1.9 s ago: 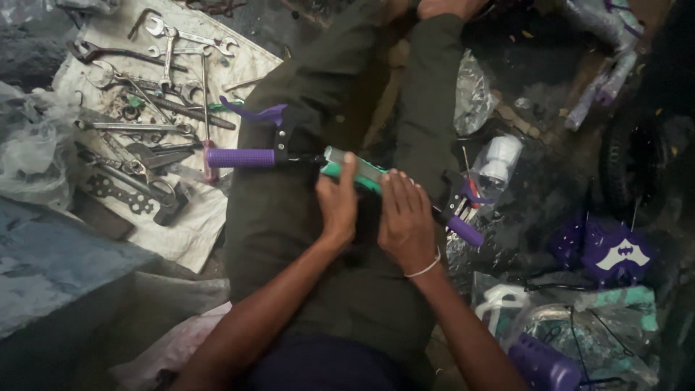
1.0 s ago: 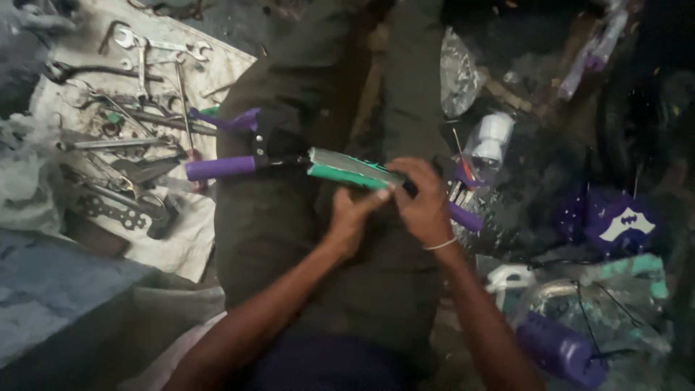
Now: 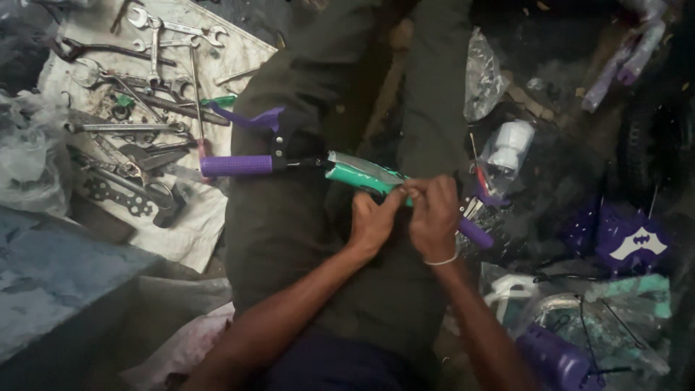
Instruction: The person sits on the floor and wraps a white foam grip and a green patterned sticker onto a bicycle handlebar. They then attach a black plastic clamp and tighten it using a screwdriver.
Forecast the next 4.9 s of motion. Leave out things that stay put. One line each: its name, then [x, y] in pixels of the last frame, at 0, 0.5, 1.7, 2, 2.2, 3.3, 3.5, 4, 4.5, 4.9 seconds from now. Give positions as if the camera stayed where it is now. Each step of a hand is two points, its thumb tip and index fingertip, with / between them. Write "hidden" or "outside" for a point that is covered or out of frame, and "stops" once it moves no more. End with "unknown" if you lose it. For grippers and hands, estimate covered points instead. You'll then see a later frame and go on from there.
bicycle handlebar with purple grips: [350, 175] [351, 172] [344, 162] [341, 164] [340, 168] [363, 169] [360, 168] [354, 164] [358, 163] [350, 166]
green patterned pad wrap: [369, 178] [368, 173] [360, 164] [353, 164] [363, 172] [376, 172] [378, 174] [369, 169] [377, 167] [357, 168]
left hand: [402, 189]/[400, 197] [400, 182]/[404, 186] [353, 166]/[357, 167] [350, 163]/[355, 167] [346, 159]/[349, 164] [317, 170]/[356, 159] [332, 163]/[367, 147] [326, 171]/[351, 162] [325, 165]/[356, 157] [347, 163]/[345, 164]
right hand: [413, 187]/[411, 185] [414, 206]/[410, 179] [367, 155]/[368, 153] [363, 181]/[359, 154] [371, 209]/[382, 170] [467, 234]/[486, 217] [421, 218]/[451, 190] [398, 199]/[415, 163] [411, 197]/[419, 166] [457, 225]/[480, 211]

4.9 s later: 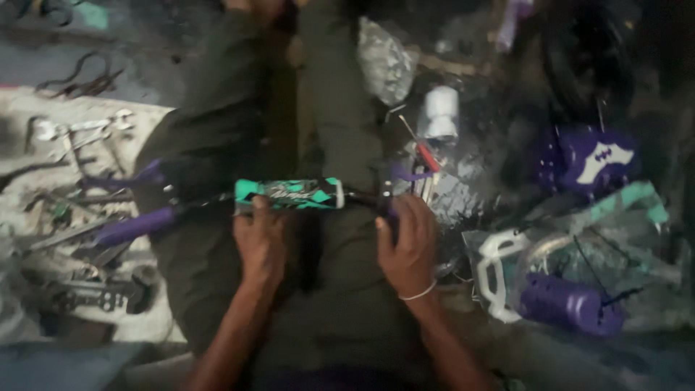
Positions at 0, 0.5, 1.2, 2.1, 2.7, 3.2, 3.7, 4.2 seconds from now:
bicycle handlebar with purple grips: [280, 195] [366, 138] [400, 163] [278, 227] stops
green patterned pad wrap: [289, 194] [404, 132] [435, 127] [289, 225] stops
white plastic bottle: [440, 113] [440, 113] hidden [453, 123] [491, 206] [440, 238] [400, 263] [383, 285]
clear plastic bottle bag: [439, 126] [439, 126] hidden [451, 141] [469, 215] [446, 182] [394, 244] [383, 263]
left hand: [256, 199]/[261, 199] [324, 176]/[306, 146] [256, 179]/[274, 177] [361, 262]/[357, 268] [462, 198]/[455, 188] [427, 225]/[425, 218] [375, 246]/[372, 252] [355, 278]/[346, 276]
right hand: [377, 220]/[391, 199] [420, 241]/[427, 241] [452, 280]/[460, 286] [463, 150]/[465, 149] [500, 181]/[511, 161] [440, 229]/[442, 224] [424, 252]/[432, 223] [424, 251]/[424, 240]

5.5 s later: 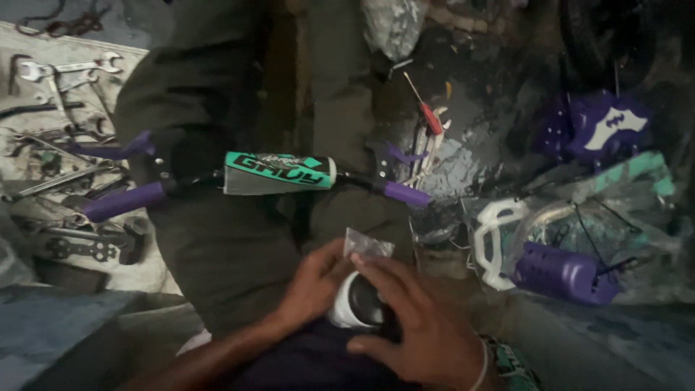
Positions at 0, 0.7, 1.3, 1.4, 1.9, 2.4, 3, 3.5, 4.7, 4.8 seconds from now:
white plastic bottle: [350, 302] [476, 213] [344, 225] [337, 230] [341, 233] [344, 225] [327, 210] [391, 231] [443, 249] [440, 244]
black bottle cap: [367, 301] [415, 287] [465, 272] [475, 269] [413, 256] hidden hidden [453, 220] stops
left hand: [356, 258]/[365, 253] [226, 199]/[188, 160] [319, 189]/[332, 191] [304, 183]/[330, 196] [309, 190]/[330, 198] [317, 191]/[330, 192] [296, 165]/[324, 175] [402, 231]/[393, 187] [443, 271]/[453, 225] [437, 263]/[440, 214]
right hand: [363, 333]/[373, 271] [513, 235]/[530, 208] [438, 299]/[456, 249] [449, 300]/[461, 241] [391, 263]/[391, 240] [387, 239]/[393, 230] [467, 194]/[472, 195] [460, 217]/[424, 209] [430, 207]/[419, 220] [435, 202]/[423, 218]

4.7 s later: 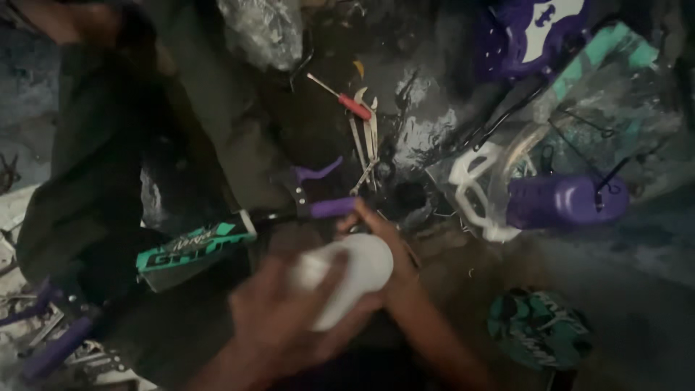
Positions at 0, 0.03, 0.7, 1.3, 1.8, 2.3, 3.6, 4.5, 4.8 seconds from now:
white plastic bottle: [342, 277] [339, 273] [257, 277] [268, 265] [308, 241] [322, 244] hidden [511, 250] [511, 250]
black bottle cap: [410, 200] [410, 200] [411, 188] [411, 180] [321, 247] [332, 256] hidden [481, 249] [481, 249]
left hand: [356, 295]/[340, 250] [346, 290]/[322, 244] [188, 254]/[220, 240] [191, 249]/[227, 238] [242, 247]/[257, 243] [254, 290]/[239, 265] [242, 256]/[236, 242] [231, 253]/[232, 245] [241, 255]/[242, 246]
right hand: [366, 195]/[357, 216] [371, 185]/[363, 210] [401, 139]/[405, 122] [405, 185]/[410, 160] [308, 281]/[311, 220] [328, 233]/[315, 233] [412, 167]/[418, 159] [405, 158]/[417, 151] [409, 134]/[412, 132]

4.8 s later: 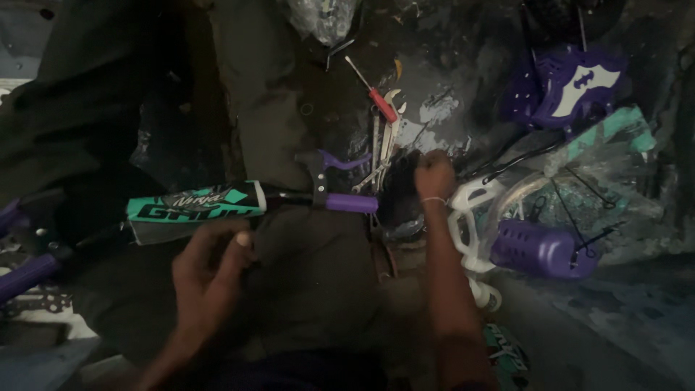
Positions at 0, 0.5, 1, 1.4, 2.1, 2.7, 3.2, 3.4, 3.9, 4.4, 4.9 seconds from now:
black plastic clamp: hidden hidden [340, 259] [314, 249] [304, 267] [288, 275] [307, 280] [310, 275] [304, 267] [296, 287] [294, 272]
small silver screw: hidden hidden hidden hidden [343, 251] [282, 277] hidden hidden hidden [304, 253] [287, 248]
left hand: [242, 241]/[243, 231] [321, 250]/[322, 237] [356, 226]/[364, 225] [333, 268]/[323, 221] [321, 286]/[311, 253] [292, 296]/[278, 248] [304, 293]/[300, 258] [306, 290]/[304, 254] [304, 281]/[300, 253] [295, 268]/[303, 248] [273, 252]/[288, 237]
right hand: [423, 160]/[426, 159] [398, 165]/[408, 158] [449, 167]/[450, 163] [423, 158]/[426, 153] [357, 254]/[359, 242] [295, 287]/[288, 285] [314, 278]/[307, 274] [316, 277]/[316, 273] [315, 284]/[308, 260] [329, 282]/[340, 243] [302, 284]/[311, 254]

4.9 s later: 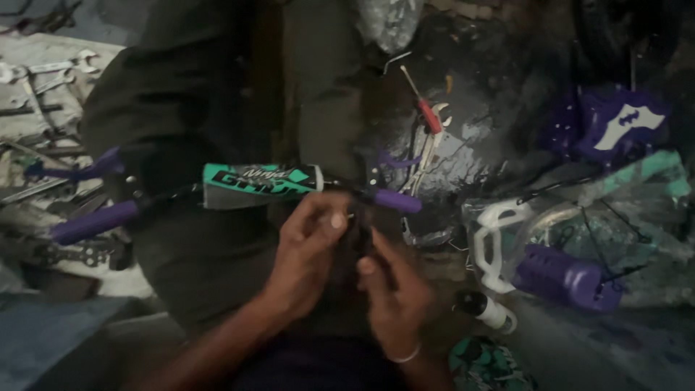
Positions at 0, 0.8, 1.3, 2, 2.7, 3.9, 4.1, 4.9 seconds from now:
black plastic clamp: [353, 241] [339, 235] [294, 231] [342, 241] [332, 264] [334, 242] [326, 234] [277, 235]
small silver screw: [350, 217] [346, 204] [308, 217] [362, 220] [352, 237] [355, 213] [347, 209] [288, 213]
left hand: [340, 218]/[350, 208] [325, 206]/[341, 205] [302, 227]/[294, 217] [340, 225]/[351, 218] [331, 248]/[341, 236] [308, 208]/[336, 210] [308, 217]/[327, 207] [268, 238]/[269, 213]
right hand: [359, 254]/[369, 227] [365, 250]/[369, 238] [486, 168]/[489, 170] [401, 236]/[409, 228] [367, 248]/[368, 238] [458, 200]/[462, 200] [436, 210]/[445, 202] [279, 279]/[281, 245]

